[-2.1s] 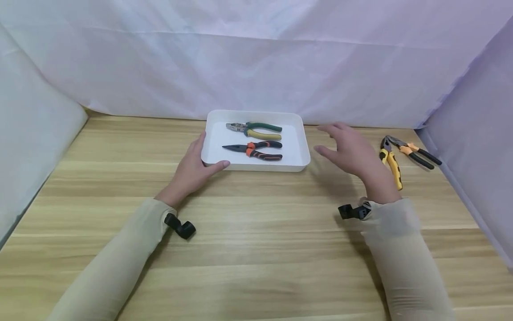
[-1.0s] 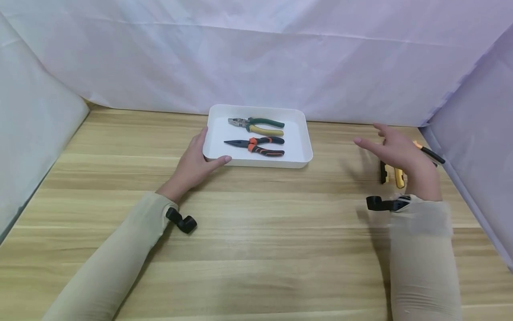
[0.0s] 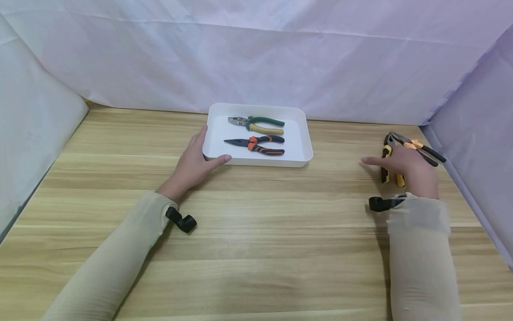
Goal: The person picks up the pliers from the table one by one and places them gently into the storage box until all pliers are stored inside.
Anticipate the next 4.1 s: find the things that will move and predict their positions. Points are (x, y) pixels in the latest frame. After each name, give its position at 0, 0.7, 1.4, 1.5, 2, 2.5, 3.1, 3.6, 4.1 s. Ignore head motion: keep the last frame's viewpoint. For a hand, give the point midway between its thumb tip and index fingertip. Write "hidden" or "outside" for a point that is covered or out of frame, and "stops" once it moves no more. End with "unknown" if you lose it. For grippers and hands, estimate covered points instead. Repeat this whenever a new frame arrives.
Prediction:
yellow and black pliers: (390, 157) (389, 156) (390, 156) (389, 156) (389, 155) (388, 154) (385, 154) (380, 152) (371, 143)
right hand: (381, 162) (388, 168) (389, 169) (388, 168) (390, 167) (391, 166) (390, 163) (387, 157) (374, 146)

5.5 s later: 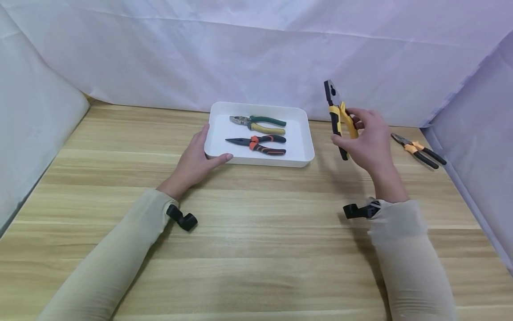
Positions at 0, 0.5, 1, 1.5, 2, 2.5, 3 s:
yellow and black pliers: (339, 116) (325, 113) (308, 107) (289, 98) (286, 99) (274, 107) hidden
right hand: (342, 121) (331, 119) (316, 117) (298, 108) (294, 108) (283, 114) unknown

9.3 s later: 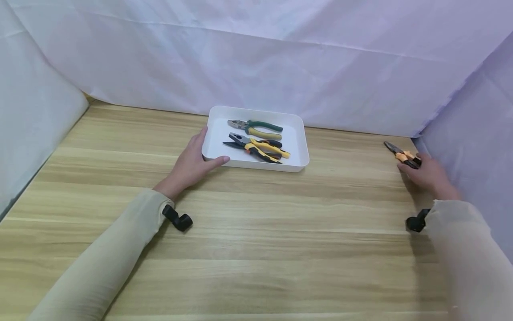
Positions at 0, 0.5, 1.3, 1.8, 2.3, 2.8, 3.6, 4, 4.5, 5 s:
black pliers with light orange collars: (406, 157) (404, 158) (404, 163) (401, 161) (386, 148) (364, 139) (338, 127) (326, 123) (307, 107) hidden
right hand: (416, 157) (412, 161) (411, 165) (406, 163) (389, 152) (367, 144) (342, 131) (330, 128) (313, 114) unknown

